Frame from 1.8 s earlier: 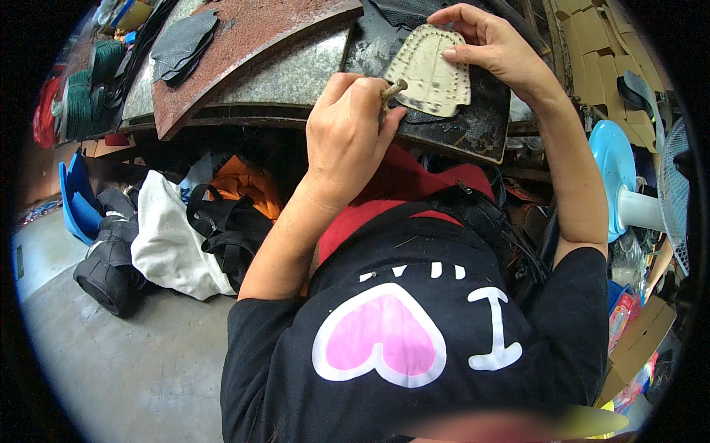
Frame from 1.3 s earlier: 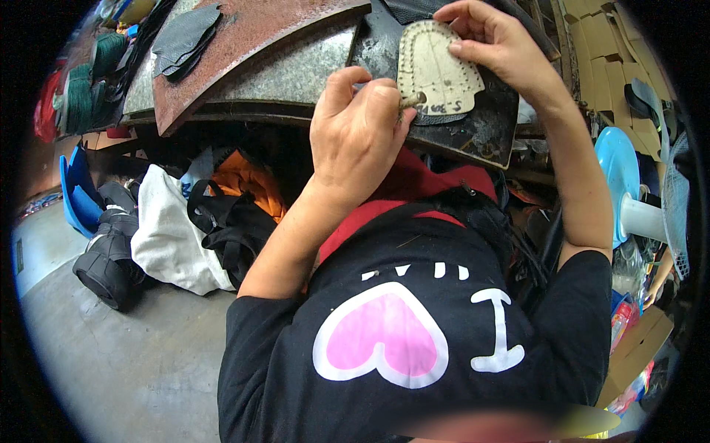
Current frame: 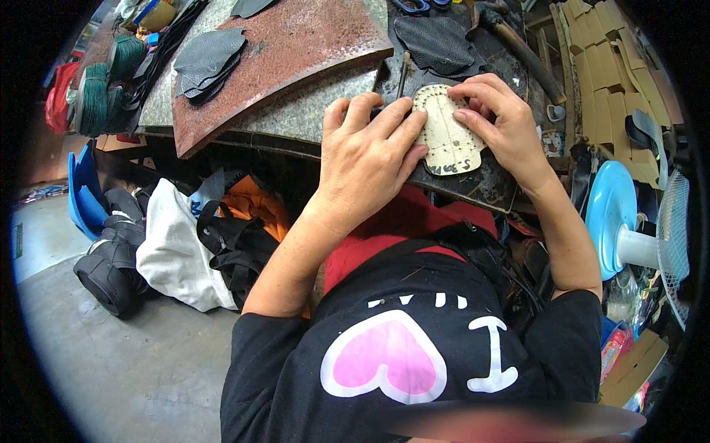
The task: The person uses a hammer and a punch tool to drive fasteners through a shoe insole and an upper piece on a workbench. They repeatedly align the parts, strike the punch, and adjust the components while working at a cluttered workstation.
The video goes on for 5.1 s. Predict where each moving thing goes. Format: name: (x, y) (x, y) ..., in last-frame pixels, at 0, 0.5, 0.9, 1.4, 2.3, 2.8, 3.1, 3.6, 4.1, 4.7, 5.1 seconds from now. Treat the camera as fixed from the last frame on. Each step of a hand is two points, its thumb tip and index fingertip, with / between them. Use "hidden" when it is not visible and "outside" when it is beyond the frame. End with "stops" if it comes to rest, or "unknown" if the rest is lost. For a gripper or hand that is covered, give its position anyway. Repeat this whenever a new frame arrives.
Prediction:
cream perforated shoe template: (447, 130) (448, 128) (455, 129) (437, 102) (373, 26) (346, 6) (342, 69) (331, 73) stops
reddish-brown cutting board: (283, 61) (283, 61) (283, 61) (240, 39) (239, 47) stops
left hand: (421, 151)/(420, 115) (424, 148)/(423, 110) (360, 106)/(365, 73) (283, 18)/(269, 3) (318, 91)/(309, 52) (319, 90)/(307, 65) (311, 95)/(289, 61) (313, 104)/(265, 46) (311, 107)/(259, 43) (310, 105)/(264, 42) (299, 95)/(283, 43)
right hand: (461, 113)/(454, 92) (459, 109)/(451, 80) (456, 111)/(459, 84) (443, 78)/(440, 45) outside outside (336, 48)/(335, 33) (344, 48)/(337, 37) (345, 45)/(339, 40) (346, 44)/(338, 40) (340, 43)/(336, 39)

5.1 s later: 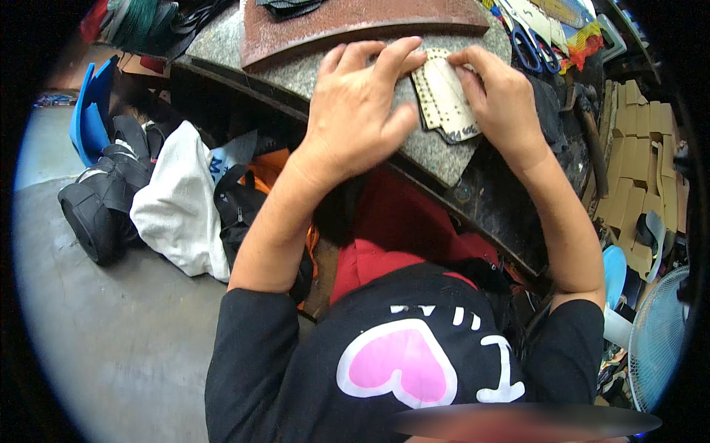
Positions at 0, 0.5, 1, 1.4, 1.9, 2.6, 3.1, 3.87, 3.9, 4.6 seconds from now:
left hand: (407, 100)/(420, 40) (420, 88)/(424, 65) (429, 99)/(438, 76) (423, 98)/(436, 75) (420, 94)/(428, 63) (416, 123)/(431, 60) (428, 128)/(433, 61) (419, 104)/(430, 61) (421, 105)/(430, 61) (433, 126)/(425, 68)
right hand: (461, 66)/(458, 59) (458, 62)/(457, 53) (464, 59)/(458, 43) (500, 103)/(494, 85) (486, 122)/(479, 110) (486, 120)/(482, 111) (475, 124)/(472, 110) (472, 133)/(467, 121) (472, 134)/(468, 122) (507, 109)/(503, 97)

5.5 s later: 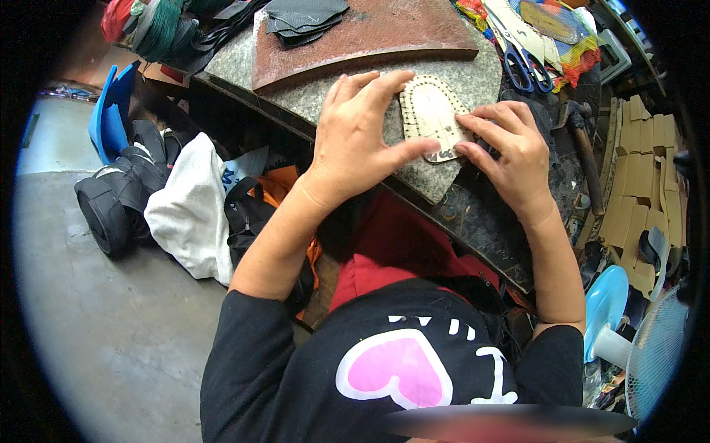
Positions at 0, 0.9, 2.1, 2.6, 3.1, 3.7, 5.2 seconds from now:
left hand: (422, 134)/(410, 76) (397, 139)/(412, 100) (420, 147)/(408, 98) (441, 141)/(408, 99) (427, 136)/(411, 96) (412, 133)/(413, 95) (421, 146)/(417, 109)
right hand: (465, 142)/(467, 117) (478, 149)/(473, 132) (464, 160)/(456, 148) (470, 156)/(457, 143) (457, 160)/(451, 150) (463, 167)/(457, 159) (463, 150)/(465, 133)

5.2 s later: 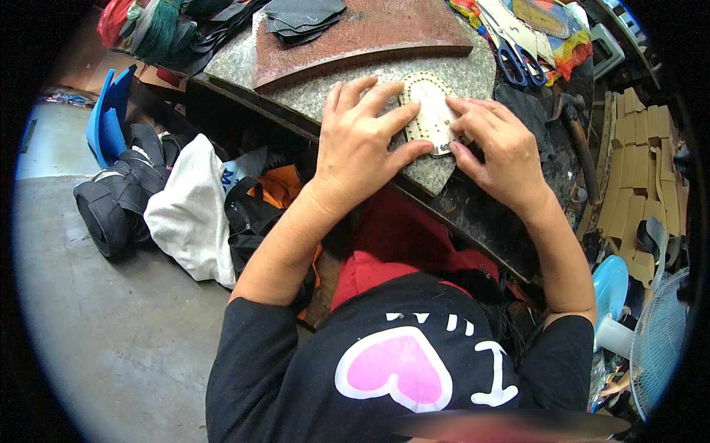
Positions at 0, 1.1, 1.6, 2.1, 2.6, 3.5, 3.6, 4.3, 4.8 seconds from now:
claw hammer: (581, 142) (581, 142) (577, 130) (598, 131) (474, 85) (461, 139) (462, 139) (516, 155) (559, 115)
left hand: (420, 140)/(415, 104) (411, 135)/(411, 100) (427, 134)/(432, 107) (426, 137)/(414, 104) (410, 131)/(402, 85) (380, 100)/(364, 52) (381, 100)/(368, 54) (414, 128)/(385, 67) (409, 126)/(385, 70)
right hand: (461, 143)/(462, 126) (439, 146)/(441, 138) (573, 142)/(583, 124) (593, 152)/(596, 124) (487, 108)/(481, 75) (476, 153)/(472, 108) (480, 160)/(475, 118) (527, 174)/(530, 138) (561, 148)/(568, 121)

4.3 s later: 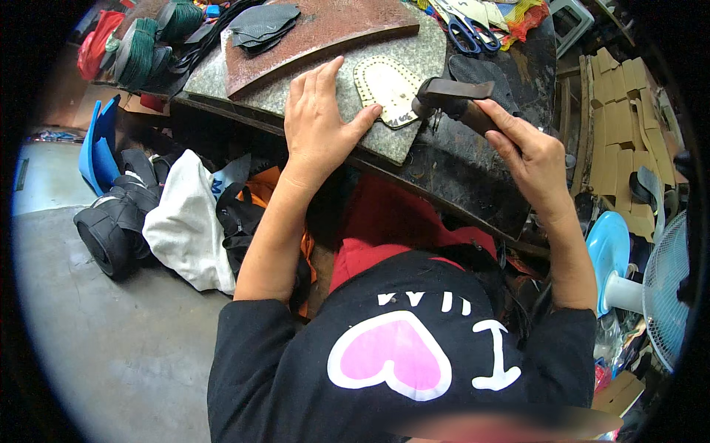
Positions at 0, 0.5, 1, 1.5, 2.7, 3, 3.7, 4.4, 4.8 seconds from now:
metal punch tool: (443, 109) (443, 109) (443, 109) (440, 109) (414, 70) (405, 59) (283, 52) (274, 57) (312, 52)
reddish-brown cutting board: (314, 33) (314, 33) (314, 33) (304, 32) (312, 49) stops
claw hammer: (468, 111) (511, 70) (545, 96) stops
black leather piece with punched holes: hidden outside outside outside outside outside outside (326, 54) (370, 61)
left hand: (376, 109)/(338, 59) (370, 109)/(339, 61) (409, 124)/(399, 95) (402, 44)/(383, 25) (451, 107)/(466, 70) (402, 99)/(416, 62) (297, 61)/(310, 70) (325, 60)/(312, 54) (361, 74)/(342, 64)
right hand: (488, 130)/(483, 95) (523, 103)/(525, 76) (498, 105)/(493, 91) (451, 118)/(441, 104) (455, 92)/(455, 70) (417, 81)/(417, 57) (350, 5)/outside (384, 65)/(370, 57) (416, 35)/(406, 42)

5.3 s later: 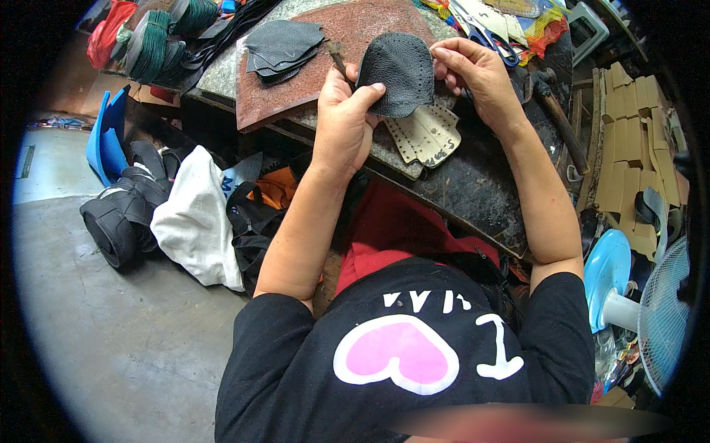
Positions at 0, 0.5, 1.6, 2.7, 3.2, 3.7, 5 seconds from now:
cream perforated shoe template: (424, 134) (424, 134) (424, 134) (424, 134) (424, 134) (424, 155) (407, 40)
metal punch tool: (338, 62) (340, 63) (372, 12) hidden (399, 10) (415, 32) outside
reddish-brown cutting board: (333, 58) (333, 58) (333, 58) (333, 58) (338, 65) (340, 70) (351, 83)
claw hammer: (560, 120) (560, 120) (560, 120) (560, 120) (560, 120) (560, 120) (551, 107)
black leather piece with punched holes: (396, 74) (401, 72) (419, 50) hidden (257, 4) stops
left hand: (380, 84)/(367, 68) (381, 84)/(365, 70) (380, 52)/(364, 33) outside (379, 27)/(381, 26) (392, 50)/(390, 45) (385, 28)/(373, 4)
right hand: (436, 51)/(426, 52) (439, 55)/(437, 58) (474, 40)/(458, 38) (452, 49)/(442, 48) (445, 69)/(441, 53) (438, 147)/(443, 119) (548, 112)/(559, 87)

